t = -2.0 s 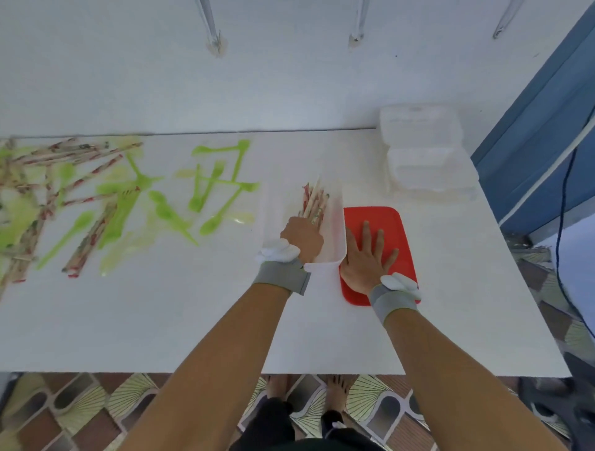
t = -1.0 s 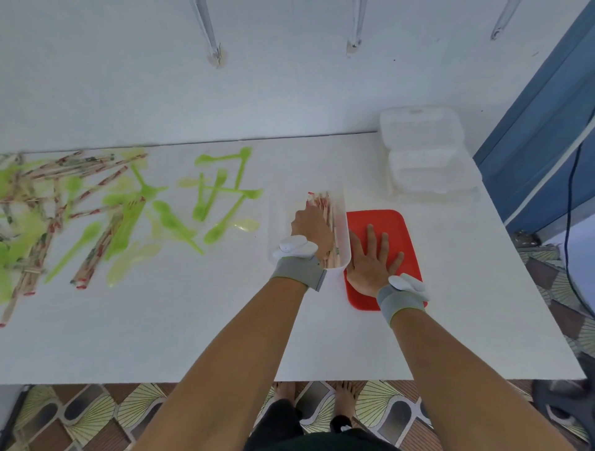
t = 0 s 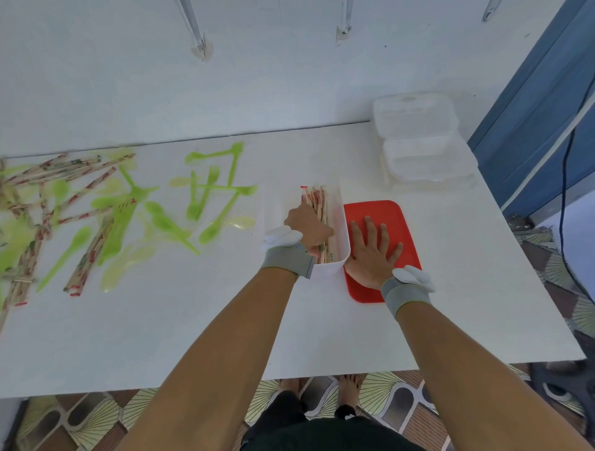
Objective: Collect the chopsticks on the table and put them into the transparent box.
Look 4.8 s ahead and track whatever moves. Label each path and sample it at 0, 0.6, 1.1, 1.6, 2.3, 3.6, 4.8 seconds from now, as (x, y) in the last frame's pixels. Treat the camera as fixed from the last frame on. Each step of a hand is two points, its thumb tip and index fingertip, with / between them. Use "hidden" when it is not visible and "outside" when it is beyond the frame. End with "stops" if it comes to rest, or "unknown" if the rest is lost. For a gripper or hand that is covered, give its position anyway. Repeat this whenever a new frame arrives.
bundle of wrapped chopsticks: (89, 257) (89, 257) (89, 257) (89, 257) (89, 257) (77, 246) (71, 240)
left hand: (325, 232)/(317, 230) (313, 215)/(308, 224) (310, 208)/(307, 217) (158, 237)/(164, 237) (62, 264)/(66, 260) (78, 260)/(68, 267) (65, 246)/(84, 258)
right hand: (339, 251)/(353, 221) (339, 252)/(353, 221) (362, 224)/(359, 218) (197, 211)/(190, 209) (115, 283)/(113, 279) (118, 262)/(132, 242) (125, 263)/(133, 241)

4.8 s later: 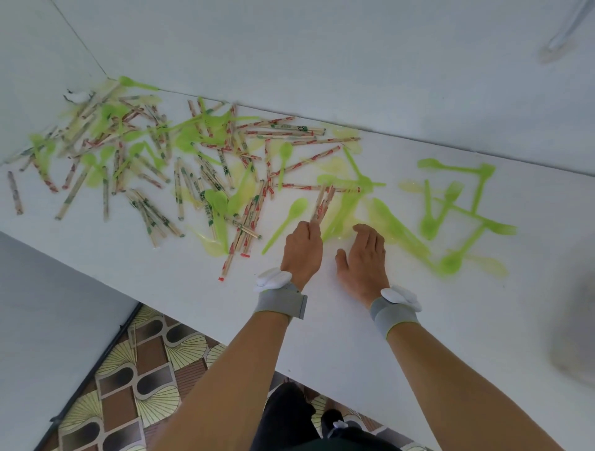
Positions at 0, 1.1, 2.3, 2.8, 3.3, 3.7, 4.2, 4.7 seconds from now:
bundle of wrapped chopsticks: (317, 216) (330, 199) (292, 215) (297, 217) (300, 220) (302, 221) (308, 215) (318, 209)
green-printed wrapped chopsticks: (243, 227) (243, 227) hidden hidden hidden (254, 197) (271, 187) (282, 192)
left hand: (313, 221)/(314, 237) (311, 237)/(315, 238) (239, 207)/(239, 214) (238, 207)/(239, 214) (254, 221)/(248, 227) (254, 212)/(245, 220) (265, 202)/(263, 205) (276, 206)/(275, 210)
right hand: (343, 255)/(354, 235) (323, 191)/(317, 206) (281, 198)/(274, 212) (286, 200)/(278, 213) (289, 202)/(281, 215) (291, 204)/(284, 216) (298, 197)/(288, 208) (312, 188)/(299, 198)

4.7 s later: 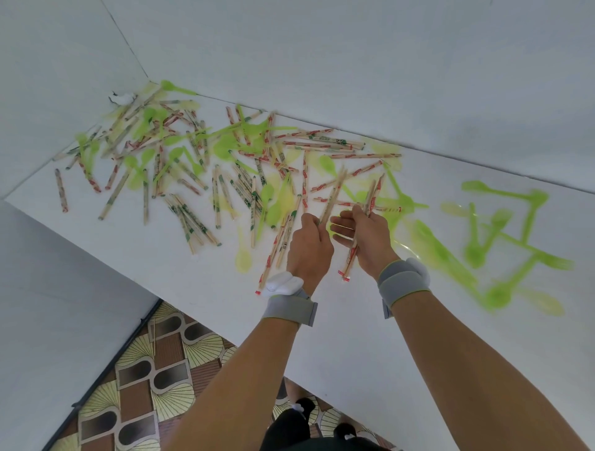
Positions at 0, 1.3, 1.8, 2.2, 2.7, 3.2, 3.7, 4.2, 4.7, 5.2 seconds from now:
bundle of wrapped chopsticks: (361, 229) (357, 217) (371, 204) (386, 208) (382, 199) (366, 193) (366, 180) (361, 174) (359, 171) (361, 167)
red-printed wrapped chopsticks: (356, 205) (356, 205) (347, 202) (362, 175) hidden hidden hidden hidden hidden hidden
red-printed wrapped chopsticks: (305, 181) (305, 181) (305, 181) (305, 181) (305, 181) (306, 175) (313, 137) hidden hidden hidden
left hand: (319, 224)/(317, 228) (330, 220)/(327, 227) (344, 204)/(343, 198) (348, 188)/(345, 190) (342, 188)/(340, 195) (305, 182)/(298, 185) (303, 140)/(301, 140) (314, 147)/(317, 142) (315, 145)/(318, 147) (330, 136)/(328, 143)
right hand: (355, 207)/(341, 217) (357, 195)/(347, 203) (359, 187)/(356, 191) (381, 189)/(369, 193) (380, 181)/(371, 183) (362, 177)/(354, 182) (361, 164)/(352, 169) (357, 159)/(349, 164) (355, 155)/(346, 160) (360, 149)/(351, 153)

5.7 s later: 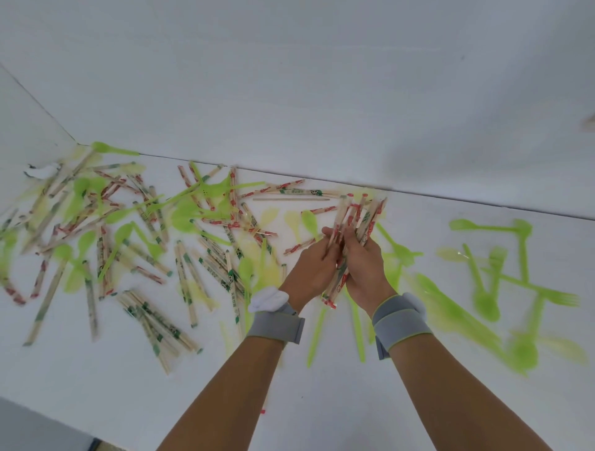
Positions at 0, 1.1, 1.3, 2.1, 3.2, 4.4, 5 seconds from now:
bundle of wrapped chopsticks: (351, 249) (362, 246) (373, 237) (363, 231) (376, 244) (360, 215) (355, 215)
red-printed wrapped chopsticks: (311, 242) (311, 242) (311, 242) (323, 234) (364, 227) hidden hidden
red-printed wrapped chopsticks: (330, 208) (330, 208) (330, 208) (330, 208) (330, 208) (315, 196) (310, 197)
left hand: (335, 242)/(342, 255) (334, 246)/(343, 263) (334, 240)/(344, 259) (302, 251)/(304, 238) (335, 256)/(330, 238) (301, 196)/(300, 195) (301, 197)/(298, 194)
right hand: (347, 230)/(330, 232) (358, 225)/(353, 232) (368, 215)/(365, 222) (355, 211)/(354, 217) (364, 225)/(354, 226) (348, 196)/(348, 205) (344, 196)/(344, 205)

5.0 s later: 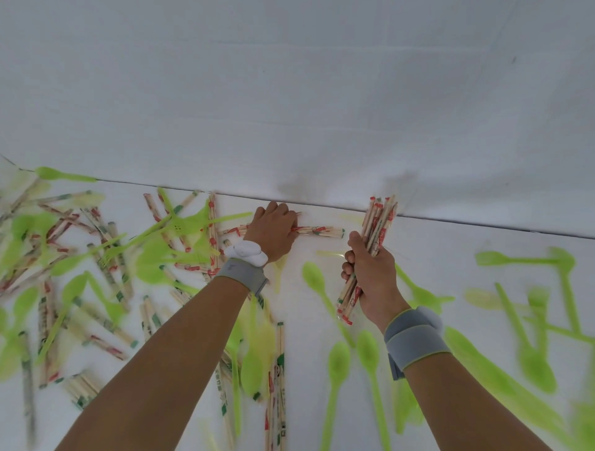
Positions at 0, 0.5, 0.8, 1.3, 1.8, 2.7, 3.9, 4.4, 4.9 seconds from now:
bundle of wrapped chopsticks: (366, 258) (371, 265) (372, 266) (367, 275) (368, 303) (367, 281) (377, 321) (364, 378) (368, 389)
red-printed wrapped chopsticks: (307, 230) (309, 229) (307, 185) (323, 271) hidden hidden hidden hidden hidden
green-printed wrapped chopsticks: (310, 232) (312, 234) (313, 187) (333, 250) hidden hidden hidden hidden hidden
red-printed wrapped chopsticks: (271, 243) (271, 243) (271, 243) (271, 243) (271, 243) (286, 224) (358, 387) hidden hidden
left hand: (296, 229)/(292, 225) (292, 229)/(293, 226) (298, 199)/(300, 200) (331, 256)/(333, 262) (354, 293)/(366, 298) (285, 231)/(288, 215) (349, 312)/(352, 320) (346, 372)/(350, 375) (273, 425)/(270, 422)
right hand: (351, 234)/(352, 245) (356, 240)/(355, 252) (357, 239)/(354, 251) (352, 251)/(345, 253) (356, 276)/(342, 280) (342, 254)/(353, 262) (355, 298)/(344, 296) (343, 358)/(334, 347) (341, 363)/(344, 368)

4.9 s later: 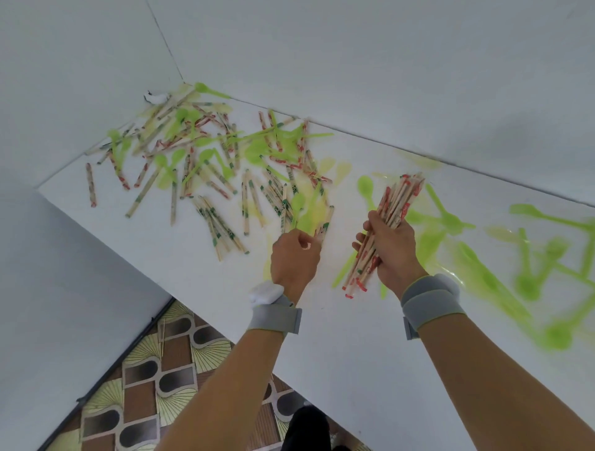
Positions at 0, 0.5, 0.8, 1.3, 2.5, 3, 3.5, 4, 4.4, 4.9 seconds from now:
bundle of wrapped chopsticks: (382, 234) (370, 251) (375, 250) (374, 248) (381, 237) (371, 244) (380, 241) (357, 230) (334, 212) (332, 201)
green-printed wrapped chopsticks: (322, 232) (317, 250) (323, 251) (339, 232) (352, 238) (356, 223) (356, 229) hidden hidden hidden
left hand: (314, 238)/(312, 241) (313, 264)/(305, 268) (314, 265)/(309, 270) (330, 248)/(327, 253) (345, 256)/(344, 260) (351, 242)/(352, 239) (347, 252)/(349, 246) (332, 244)/(337, 245) (284, 208)/(277, 218) (301, 182)/(303, 185)
right hand: (369, 213)/(370, 216) (351, 229)/(357, 233) (357, 228)/(363, 231) (361, 226)/(360, 226) (371, 219)/(368, 219) (362, 224)/(354, 223) (370, 223)/(368, 219) (343, 215)/(342, 214) (316, 193)/(324, 197) (315, 184)/(318, 186)

